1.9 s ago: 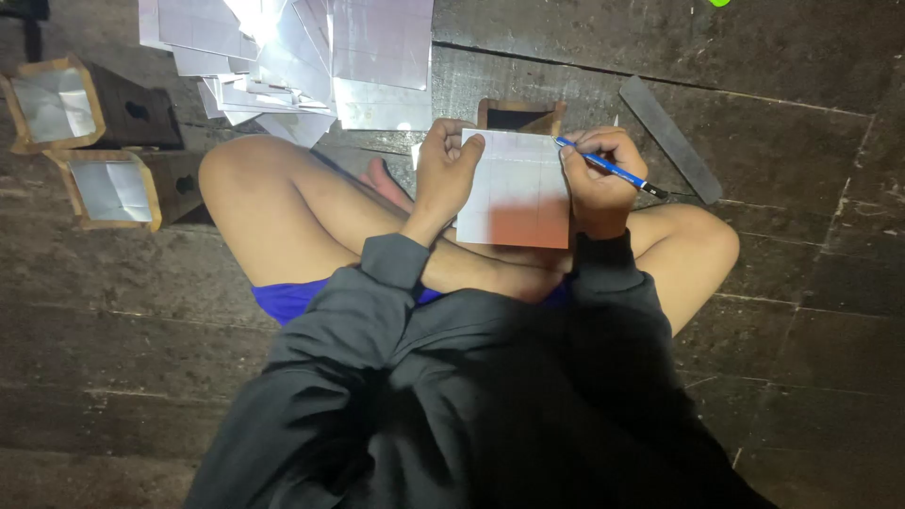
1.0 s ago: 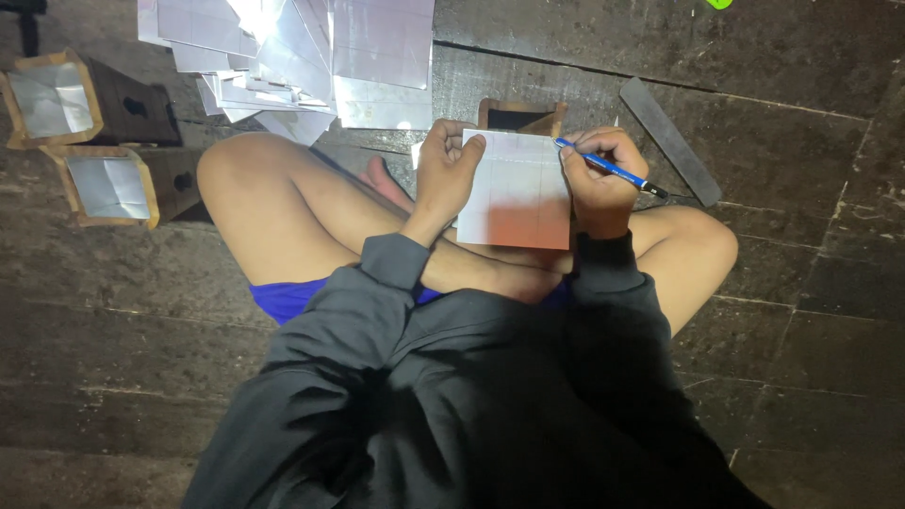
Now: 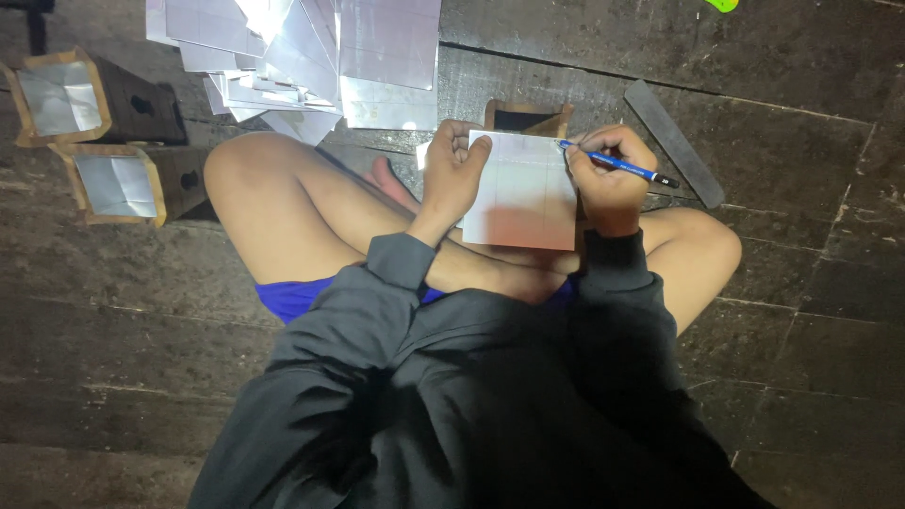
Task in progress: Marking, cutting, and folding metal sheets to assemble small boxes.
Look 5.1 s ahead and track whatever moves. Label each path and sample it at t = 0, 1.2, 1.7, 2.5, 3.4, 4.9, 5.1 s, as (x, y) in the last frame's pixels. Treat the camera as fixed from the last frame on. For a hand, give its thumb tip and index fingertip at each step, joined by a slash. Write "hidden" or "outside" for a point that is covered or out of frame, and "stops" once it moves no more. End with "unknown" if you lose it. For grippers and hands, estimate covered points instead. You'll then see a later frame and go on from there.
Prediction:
square metal sheet: (520, 191) (523, 190) (515, 193) (516, 195) (560, 107) (549, 104) (543, 103)
blue pencil: (618, 164) (637, 160) (556, 145) (556, 143) (629, 173) (635, 171) (632, 166)
left hand: (484, 140)/(480, 131) (484, 141)/(479, 132) (486, 140)/(482, 133) (487, 139)/(484, 131) (503, 138)/(487, 91) (486, 144)/(483, 127) (483, 144)/(479, 126)
right hand: (570, 148)/(584, 156) (581, 128)/(604, 138) (506, 143)/(522, 144) (505, 144)/(521, 142) (578, 166)/(582, 155) (569, 155)/(586, 171) (566, 155)/(580, 173)

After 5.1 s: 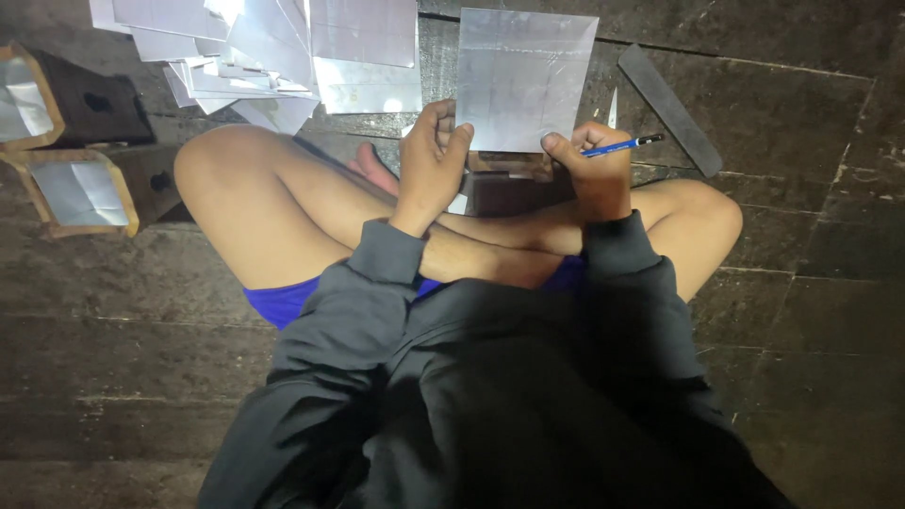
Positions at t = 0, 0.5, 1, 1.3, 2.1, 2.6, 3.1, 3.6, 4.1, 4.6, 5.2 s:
blue pencil: (617, 146) (638, 161) (615, 189) (609, 187) (604, 184) (605, 181) (535, 170) (532, 171) (544, 169) (529, 174) (657, 168)
right hand: (549, 137)/(564, 155) (640, 125)/(614, 126) (553, 162)/(566, 163) (549, 158)/(565, 166) (553, 168)/(564, 166) (542, 157)/(560, 150) (487, 167)/(491, 161) (484, 165)/(487, 161) (492, 165)/(500, 164) (484, 165)/(488, 164) (609, 132)/(617, 120)

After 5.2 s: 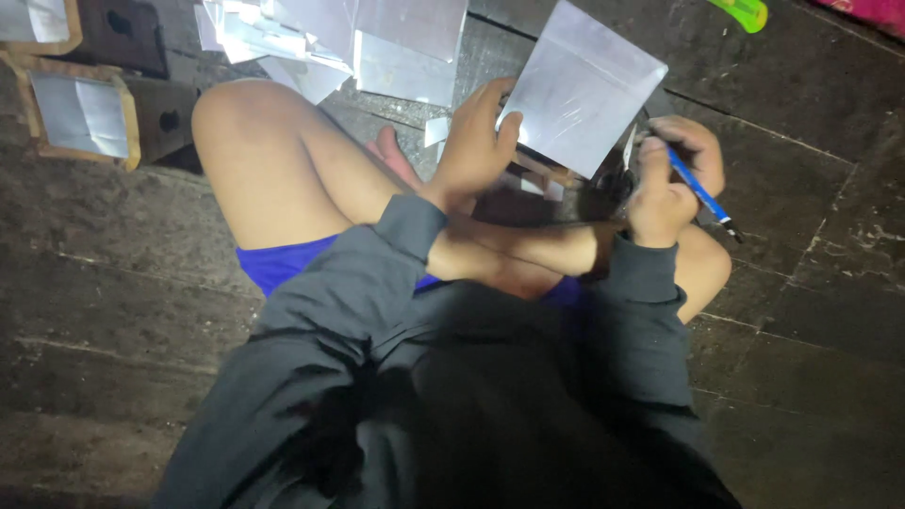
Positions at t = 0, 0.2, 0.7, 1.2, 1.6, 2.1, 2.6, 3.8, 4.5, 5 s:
square metal sheet: (583, 89) (613, 110) (623, 143) (539, 163) (523, 167) (525, 174) stops
blue pencil: (693, 184) (751, 167) (767, 164) (653, 165) (642, 145) (670, 153) (638, 156) stops
hollow wooden box: (544, 171) (540, 163) (547, 135) (561, 105) (549, 101) stops
left hand: (512, 119)/(513, 84) (546, 91)/(568, 60) (607, 67)/(625, 32) (523, 112)/(512, 100) (499, 121)/(490, 108) (494, 124)/(490, 111) (497, 123)/(493, 112) (487, 128)/(488, 119) (491, 127)/(490, 118) (493, 122)/(494, 115)
right hand: (651, 142)/(663, 132) (718, 129)/(734, 104) (690, 144)/(684, 144) (592, 154)/(590, 155) (583, 147)/(582, 148) (613, 149)/(612, 147) (579, 134)/(591, 139) stops

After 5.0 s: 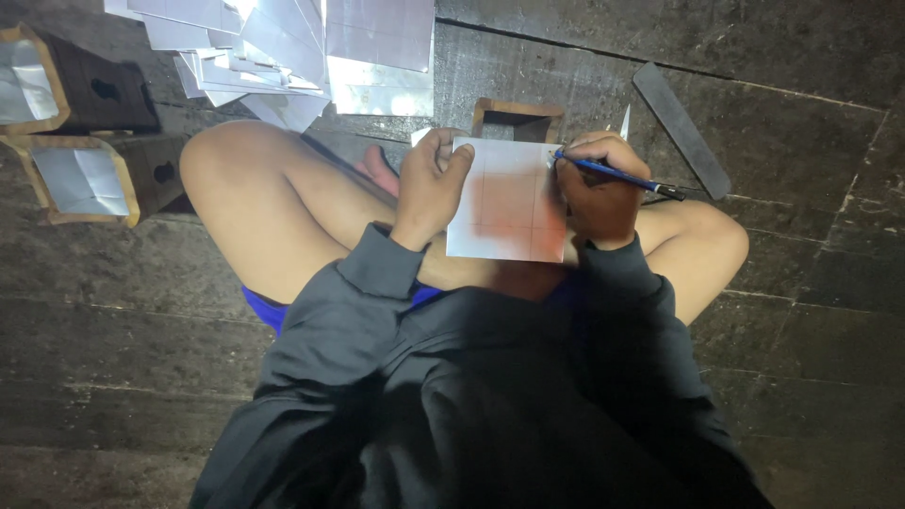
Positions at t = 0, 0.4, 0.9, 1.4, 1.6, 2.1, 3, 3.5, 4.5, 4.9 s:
blue pencil: (619, 174) (618, 173) (621, 173) (615, 171) (613, 171) (609, 168) (611, 162) (602, 165) (544, 151) (544, 152)
right hand: (560, 158)/(566, 160) (562, 160)/(569, 163) (561, 159)/(568, 159) (555, 157)/(562, 155) (555, 158)/(561, 155) (555, 154)/(558, 153) (554, 153)/(557, 155) (540, 138)/(555, 141) (483, 142)/(497, 146) (486, 146)/(495, 149)

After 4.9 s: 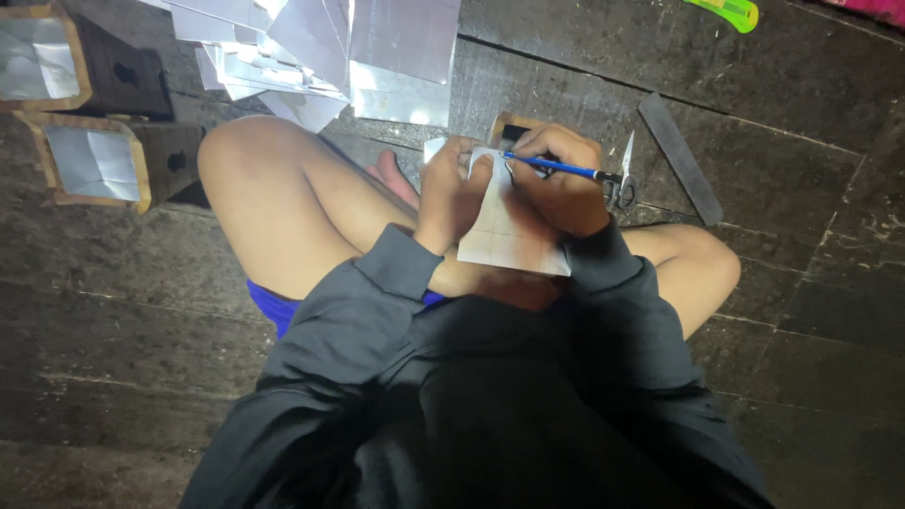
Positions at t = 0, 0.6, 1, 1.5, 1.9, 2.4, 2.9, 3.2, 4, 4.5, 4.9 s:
square metal sheet: (516, 212) (517, 213) (522, 209) (560, 121) (550, 113) stops
blue pencil: (563, 167) (565, 166) (642, 213) (643, 177) (644, 168) (636, 168) stops
left hand: (487, 160)/(485, 151) (489, 161)/(485, 152) (488, 157)/(485, 145) (500, 150)/(485, 119) (487, 163)/(486, 142) (484, 159)/(483, 147) stops
right hand: (508, 158)/(517, 162) (508, 158)/(518, 160) (600, 185)/(601, 174) (575, 169)/(584, 168) (574, 173)/(584, 159) stops

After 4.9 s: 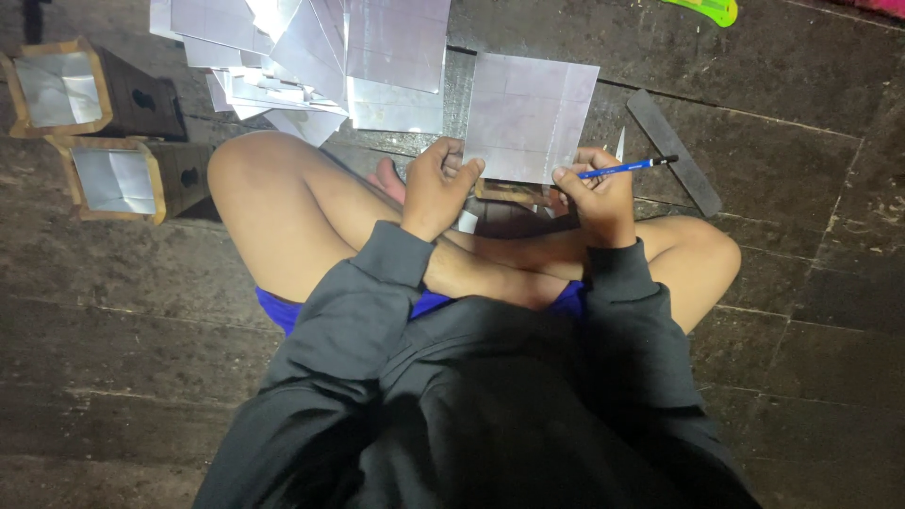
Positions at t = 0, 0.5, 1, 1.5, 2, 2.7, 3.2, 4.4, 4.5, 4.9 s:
blue pencil: (622, 168) (627, 207) (605, 208) (601, 207) (600, 205) (602, 204) (604, 203) (541, 195) stops
right hand: (560, 172)/(569, 160) (572, 180)/(583, 180) (550, 192)/(562, 193) (551, 186)/(559, 192) (552, 185)/(557, 191) (553, 186)/(559, 191) (555, 188)/(560, 190) (496, 183)/(501, 188) stops

